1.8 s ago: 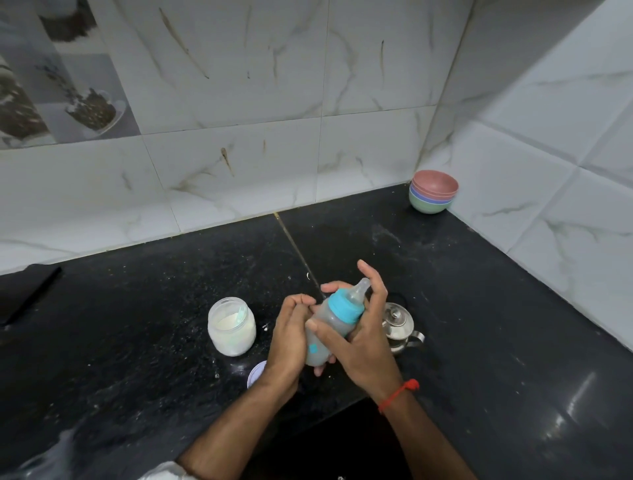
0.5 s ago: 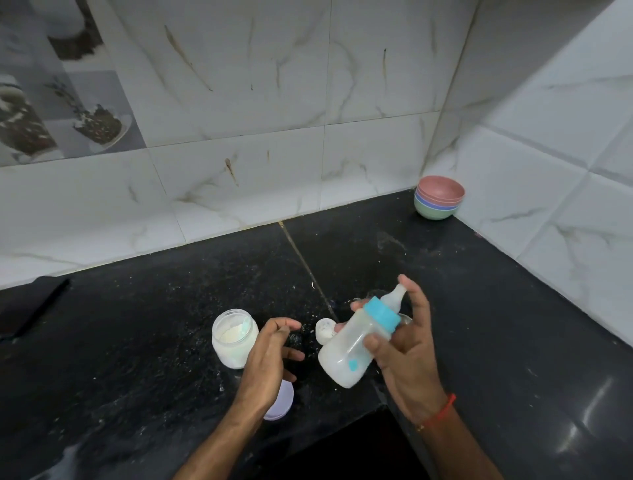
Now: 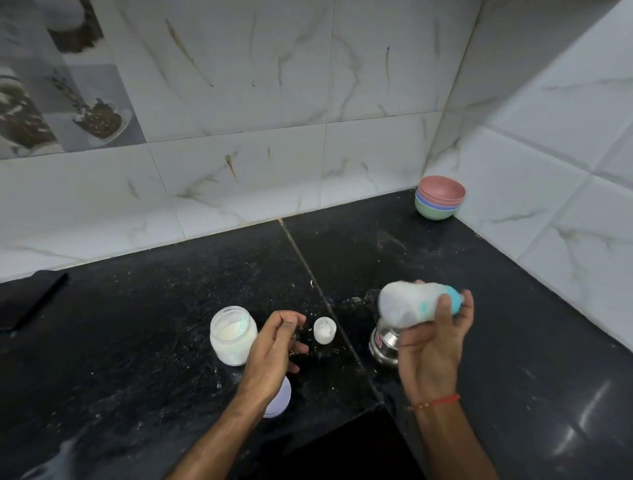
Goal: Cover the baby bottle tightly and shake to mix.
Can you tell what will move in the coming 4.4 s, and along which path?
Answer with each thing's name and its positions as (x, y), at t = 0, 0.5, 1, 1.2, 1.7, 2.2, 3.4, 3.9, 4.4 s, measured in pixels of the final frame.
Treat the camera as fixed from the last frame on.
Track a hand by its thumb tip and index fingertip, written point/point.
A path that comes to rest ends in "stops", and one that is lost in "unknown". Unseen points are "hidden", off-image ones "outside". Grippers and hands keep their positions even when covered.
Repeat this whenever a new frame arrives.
baby bottle with blue collar: (417, 303) (363, 333) (427, 298) (367, 342) (401, 320) (401, 347) (392, 332) (389, 305) (367, 319)
left hand: (289, 319)/(304, 323) (294, 309)/(306, 311) (298, 310)/(309, 313) (302, 310)/(312, 313) (309, 313)/(319, 317) (321, 323)/(330, 325) (307, 317)/(315, 319) (291, 304)/(299, 307) (283, 306)/(290, 310)
right hand: (434, 297)/(453, 283) (368, 319)/(400, 274) (446, 289)/(457, 280) (371, 329)/(403, 282) (411, 309)/(442, 278) (411, 332)/(437, 289) (403, 317)/(425, 282) (405, 290)/(425, 277) (381, 301)/(413, 270)

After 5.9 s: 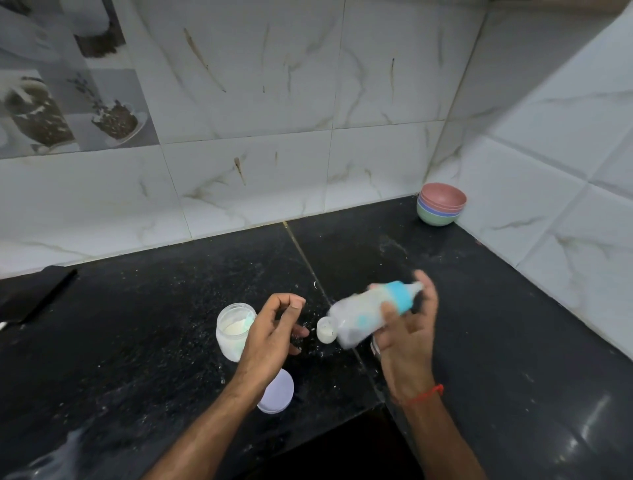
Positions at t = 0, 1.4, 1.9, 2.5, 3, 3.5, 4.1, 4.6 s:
baby bottle with blue collar: (370, 313) (345, 338) (398, 300) (404, 287) (354, 322) (381, 296) (395, 289) (338, 331)
left hand: (296, 300)/(303, 303) (296, 302)/(301, 304) (295, 299)/(301, 300) (293, 294)/(297, 291) stops
right hand: (382, 296)/(412, 271) (355, 314)/(381, 281) (414, 288)/(430, 278) (423, 280)/(432, 274) (366, 309)/(393, 274) (387, 287)/(415, 271) (404, 288)/(424, 275) (345, 311)/(371, 274)

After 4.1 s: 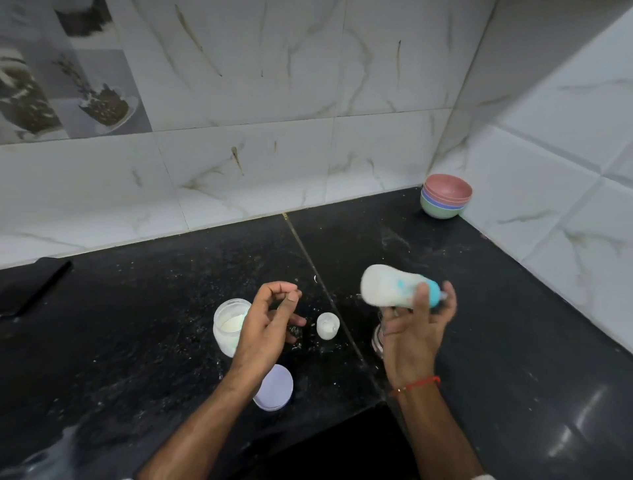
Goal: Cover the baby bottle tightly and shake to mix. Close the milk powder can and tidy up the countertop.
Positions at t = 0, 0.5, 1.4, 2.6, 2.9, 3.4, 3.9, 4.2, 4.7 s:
baby bottle with blue collar: (399, 288) (339, 332) (344, 326) (374, 309) (367, 314) (339, 336) (358, 283) (358, 263) (351, 275)
left hand: (292, 294)/(295, 290) (295, 299)/(298, 294) (296, 299)/(299, 292) (291, 302)/(294, 299) (293, 301)/(296, 297) (295, 301)/(298, 296) (286, 302)/(290, 301) (277, 304)/(282, 304) (245, 301)/(243, 294)
right hand: (409, 287)/(430, 274) (347, 312)/(374, 272) (353, 314)/(380, 270) (387, 293)/(408, 273) (385, 300)/(403, 274) (338, 330)/(370, 281) (352, 281)/(368, 249) (346, 263)/(359, 245) (350, 263)/(366, 241)

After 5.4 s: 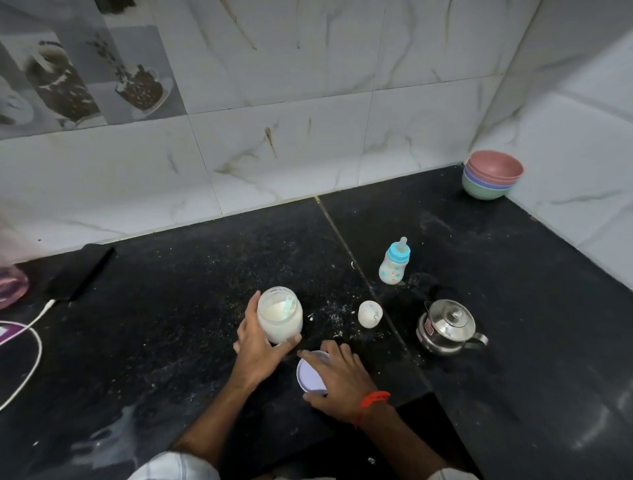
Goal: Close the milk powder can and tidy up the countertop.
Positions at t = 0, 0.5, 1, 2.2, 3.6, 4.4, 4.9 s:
glass jar of milk powder: (280, 316) (300, 315) (339, 328) (378, 349) (369, 341) (367, 350) (369, 339)
lavender jar lid: (312, 373) (334, 296) (367, 316) (405, 336) (417, 323) (395, 340) (398, 327)
left hand: (302, 338)/(258, 294) (323, 341)/(297, 287) (353, 363)/(337, 285) (382, 386)/(380, 305) (368, 381)/(376, 304) (371, 388)/(380, 312) (374, 377)/(382, 300)
right hand: (307, 394)/(301, 348) (333, 316)/(356, 308) (367, 346)/(361, 279) (398, 370)/(391, 305) (419, 356)/(399, 302) (394, 372)/(380, 300) (399, 356)/(386, 285)

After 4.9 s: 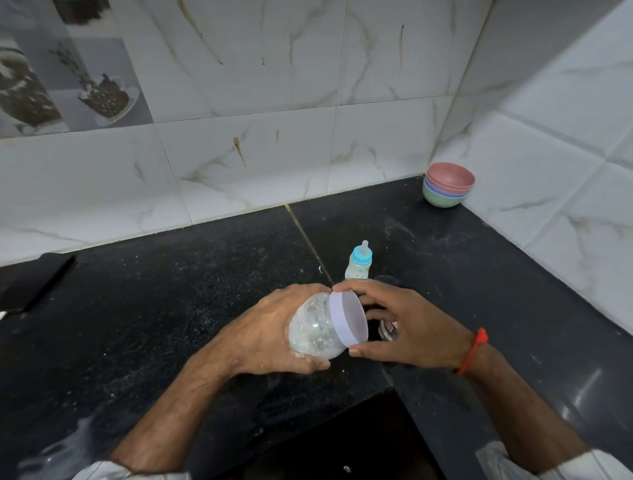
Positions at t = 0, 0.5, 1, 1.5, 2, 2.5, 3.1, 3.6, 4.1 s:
glass jar of milk powder: (316, 326) (317, 328) (317, 332) (329, 333) (321, 326) (317, 336) (305, 315) (279, 278) (287, 278)
lavender jar lid: (348, 318) (348, 320) (347, 324) (359, 324) (347, 317) (342, 333) (321, 296) (281, 265) (289, 263)
left hand: (328, 367)/(336, 294) (329, 373)/(338, 298) (329, 377)/(336, 301) (339, 378)/(343, 299) (335, 371)/(338, 293) (330, 375)/(334, 299) (328, 341)/(311, 275) (296, 295)/(266, 263) (308, 299)/(263, 255)
right hand: (350, 345)/(339, 281) (349, 353)/(337, 286) (349, 328)/(339, 286) (366, 293)/(371, 306) (350, 311)/(343, 284) (332, 295)/(350, 317) (304, 299)/(317, 275) (339, 287)/(341, 279) (339, 308)/(346, 284)

